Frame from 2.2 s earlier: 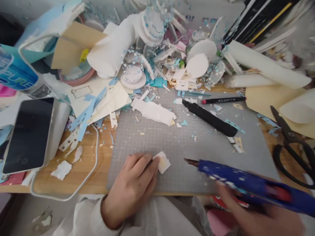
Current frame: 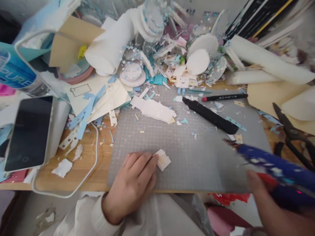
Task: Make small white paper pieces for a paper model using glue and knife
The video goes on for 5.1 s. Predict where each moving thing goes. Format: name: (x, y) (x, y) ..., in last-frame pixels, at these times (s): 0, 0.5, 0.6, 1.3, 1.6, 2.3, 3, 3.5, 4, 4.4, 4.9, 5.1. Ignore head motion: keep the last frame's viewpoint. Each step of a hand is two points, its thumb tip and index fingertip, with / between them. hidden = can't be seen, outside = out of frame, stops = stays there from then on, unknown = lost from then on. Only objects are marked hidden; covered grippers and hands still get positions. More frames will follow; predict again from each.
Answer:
small white paper-wrapped square: (162, 160) (163, 160) (164, 162) (162, 182) (160, 178) (166, 187) (167, 184) (169, 178) (167, 179) (164, 182) (165, 175) (163, 176)
left hand: (152, 168)/(160, 158) (156, 160)/(159, 157) (157, 160)/(160, 160) (163, 172)/(165, 172) (162, 168)/(164, 169) (166, 175)/(168, 181) (169, 180)/(176, 182) (166, 172)/(171, 167) (167, 180)/(171, 174) (163, 172)/(165, 178) (160, 170)/(164, 170) (159, 168)/(161, 170)

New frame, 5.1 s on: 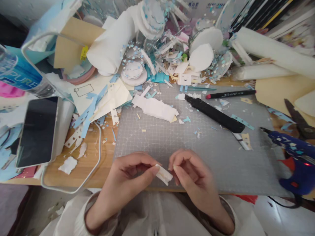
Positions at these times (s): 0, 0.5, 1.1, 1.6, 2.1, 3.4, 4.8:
small white paper-wrapped square: (164, 174) (167, 170) (170, 171) (169, 176) (170, 197) outside (203, 180)
left hand: (160, 167)/(162, 169) (164, 175)/(165, 174) (168, 173)/(164, 173) (167, 170)/(168, 169) (165, 184)/(173, 192) unknown
right hand: (174, 166)/(173, 169) (170, 166)/(170, 171) (173, 166)/(172, 169) (172, 169)/(171, 168) (174, 182)/(174, 188) outside (200, 182)/(192, 214)

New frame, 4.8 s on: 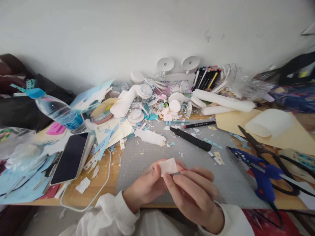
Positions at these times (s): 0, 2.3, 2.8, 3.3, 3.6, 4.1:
blue hot glue gun: (259, 170) (263, 169) (209, 181) (194, 178) (195, 178) (196, 182)
small white paper-wrapped square: (168, 167) (157, 174) (158, 172) stops
left hand: (160, 166)/(182, 175) (153, 182)/(156, 173) (154, 179)/(158, 172) stops
right hand: (171, 173)/(163, 185) (250, 176)/(264, 173) (199, 188)/(209, 195) (191, 183)/(194, 180) (191, 184)/(194, 180) (194, 188)/(195, 183)

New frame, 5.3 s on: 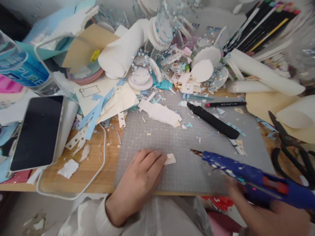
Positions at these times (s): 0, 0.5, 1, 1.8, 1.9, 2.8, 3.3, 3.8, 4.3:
blue hot glue gun: (266, 185) (275, 175) (287, 162) stops
small white paper-wrapped square: (170, 159) (165, 161) (180, 175) (183, 196) (183, 197) (178, 195) (175, 187) (175, 188) (168, 190)
left hand: (163, 167)/(169, 158) (153, 167)/(161, 159) (168, 180)/(178, 173) (171, 206)/(187, 195) (171, 207)/(186, 196) (178, 189)/(177, 198) (171, 181)/(175, 195) (171, 182)/(176, 196) (177, 190)/(176, 193)

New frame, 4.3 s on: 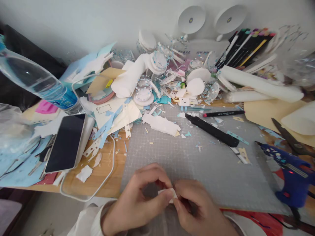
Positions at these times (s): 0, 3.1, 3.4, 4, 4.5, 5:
small white paper-wrapped square: (168, 195) (158, 165) (158, 165) (158, 165) (158, 165) (150, 153)
left hand: (173, 191)/(173, 194) (214, 125)/(207, 144) (214, 183)/(190, 215) (133, 207)/(120, 224) (154, 178)/(164, 162) (149, 153)/(157, 148)

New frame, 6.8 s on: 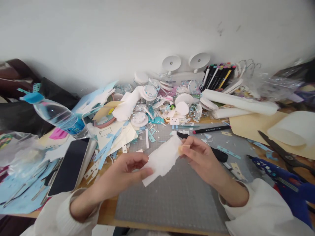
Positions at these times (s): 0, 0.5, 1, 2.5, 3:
torn white paper strip: (161, 159) (158, 167) (159, 179) (169, 180) (167, 169)
small tan card square: (183, 150) (188, 139) (166, 180) (159, 182) (157, 179)
left hand: (153, 168)/(152, 170) (153, 178)/(155, 173) (163, 186)/(167, 170) (157, 182)/(160, 170) (148, 193)/(154, 183)
right hand: (182, 147)/(186, 153) (193, 137)/(190, 139) (166, 172)/(170, 169) (172, 168)/(170, 170) (169, 187)/(159, 180)

